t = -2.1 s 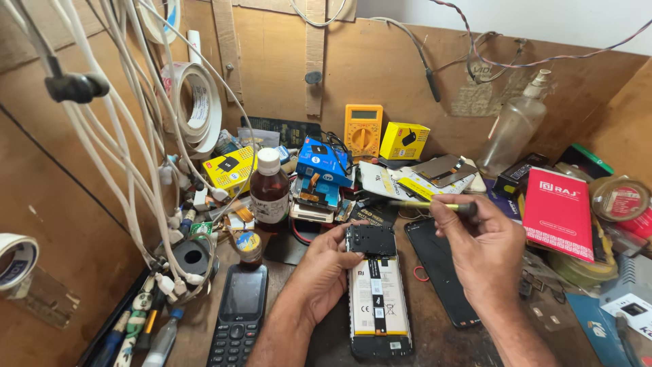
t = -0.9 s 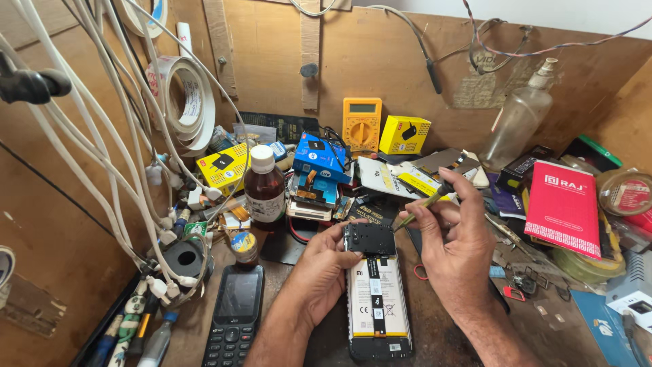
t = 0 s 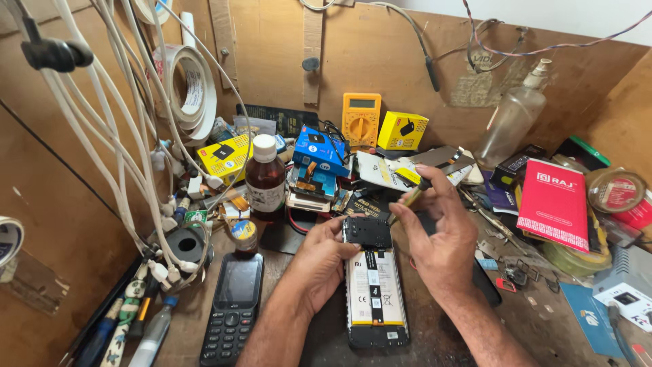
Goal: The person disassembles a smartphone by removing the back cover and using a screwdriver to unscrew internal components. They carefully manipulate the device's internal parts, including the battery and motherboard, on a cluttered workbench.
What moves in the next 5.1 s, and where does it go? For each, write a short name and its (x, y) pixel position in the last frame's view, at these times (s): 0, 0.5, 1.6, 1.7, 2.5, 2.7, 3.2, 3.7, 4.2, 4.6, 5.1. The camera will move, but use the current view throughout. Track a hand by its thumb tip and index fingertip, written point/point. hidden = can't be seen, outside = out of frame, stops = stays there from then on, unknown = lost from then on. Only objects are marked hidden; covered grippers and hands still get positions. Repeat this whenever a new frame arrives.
yellow-green screwdriver with black cap: (406, 202) (412, 203) (416, 193) (411, 196) (410, 199) (415, 196) (426, 199) (412, 219) (405, 220) (437, 212) (478, 246)
small black motherboard cover: (367, 232) (367, 232) (367, 232) (367, 232) (367, 232) (367, 232) (367, 232) (365, 228) (366, 228) (391, 209) (444, 246)
left hand: (358, 250)/(368, 219) (359, 248)/(370, 218) (362, 238)/(369, 214) (361, 239)/(371, 218) (361, 244)/(370, 221) (361, 243)/(369, 220) (359, 244)/(368, 220) (358, 242)/(368, 221) (358, 242)/(368, 221) (360, 240)/(368, 219) (359, 229)/(368, 218)
right hand: (396, 207)/(422, 166) (403, 199)/(420, 166) (420, 191)/(434, 154) (408, 188)/(427, 156) (408, 191)/(428, 156) (422, 189)/(441, 151) (438, 189)/(458, 150) (376, 246)/(382, 193) (371, 247)/(375, 200) (396, 230)/(409, 190) (438, 266)/(455, 219)

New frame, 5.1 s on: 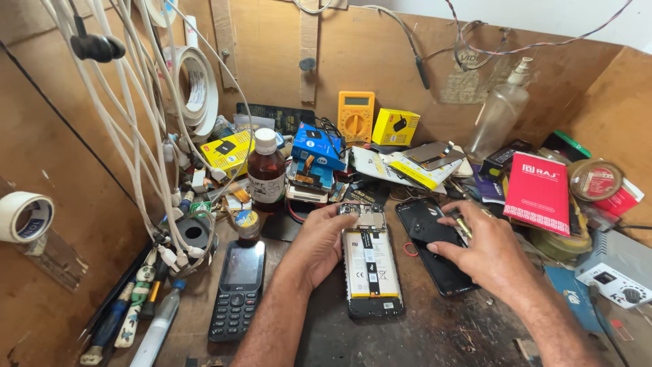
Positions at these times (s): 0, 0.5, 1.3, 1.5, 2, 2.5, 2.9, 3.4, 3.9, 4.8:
yellow-green screwdriver with black cap: (466, 229) (462, 231) (427, 261) (423, 260) (425, 227) (405, 222) (403, 221) (404, 222) (405, 221) (412, 213)
left hand: (356, 216)/(365, 207) (361, 229)/(366, 207) (358, 226)/(360, 197) (358, 224)/(362, 200) (362, 239)/(369, 206) stops
right hand: (430, 248)/(445, 206) (425, 249)/(445, 211) (387, 253)/(392, 253) (386, 255)/(390, 247) (397, 222)/(394, 224) (381, 220)/(388, 212) (381, 219)/(387, 213) (383, 221)/(394, 216) (387, 218)/(383, 213) (389, 209)/(386, 217)

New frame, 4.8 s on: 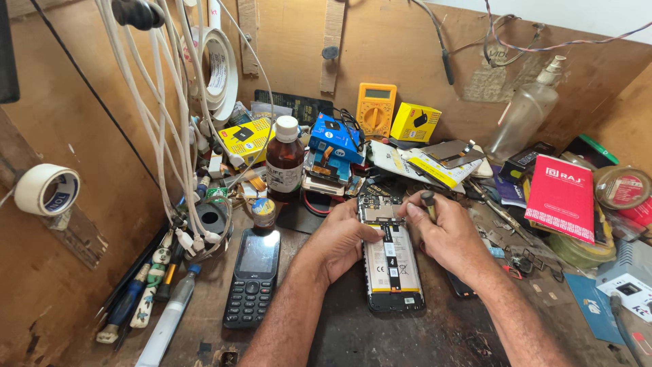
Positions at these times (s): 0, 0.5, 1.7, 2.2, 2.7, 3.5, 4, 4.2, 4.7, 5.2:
yellow-green screwdriver with black cap: (432, 212) (422, 217) (423, 218) (420, 216) (418, 211) (425, 215) (460, 281) (456, 294) (455, 269) (428, 234)
black flex cable with white labels: (391, 258) (391, 258) (391, 258) (391, 258) (390, 256) (389, 258) (419, 266) (414, 268) (403, 272) (398, 251)
left hand: (380, 236)/(390, 208) (379, 235)/(389, 208) (380, 235)/(389, 208) (379, 235)/(388, 207) (378, 235)/(387, 206) (373, 202)/(383, 205) (382, 232)/(389, 209) stops
right hand: (408, 207)/(403, 215) (396, 215)/(397, 216) (399, 215)/(402, 215) (396, 213)/(392, 219) (394, 209)/(389, 218) (399, 214)/(395, 226) (430, 265)/(409, 291) (434, 280)/(410, 319) (415, 262)/(407, 264) (385, 260)/(397, 218)

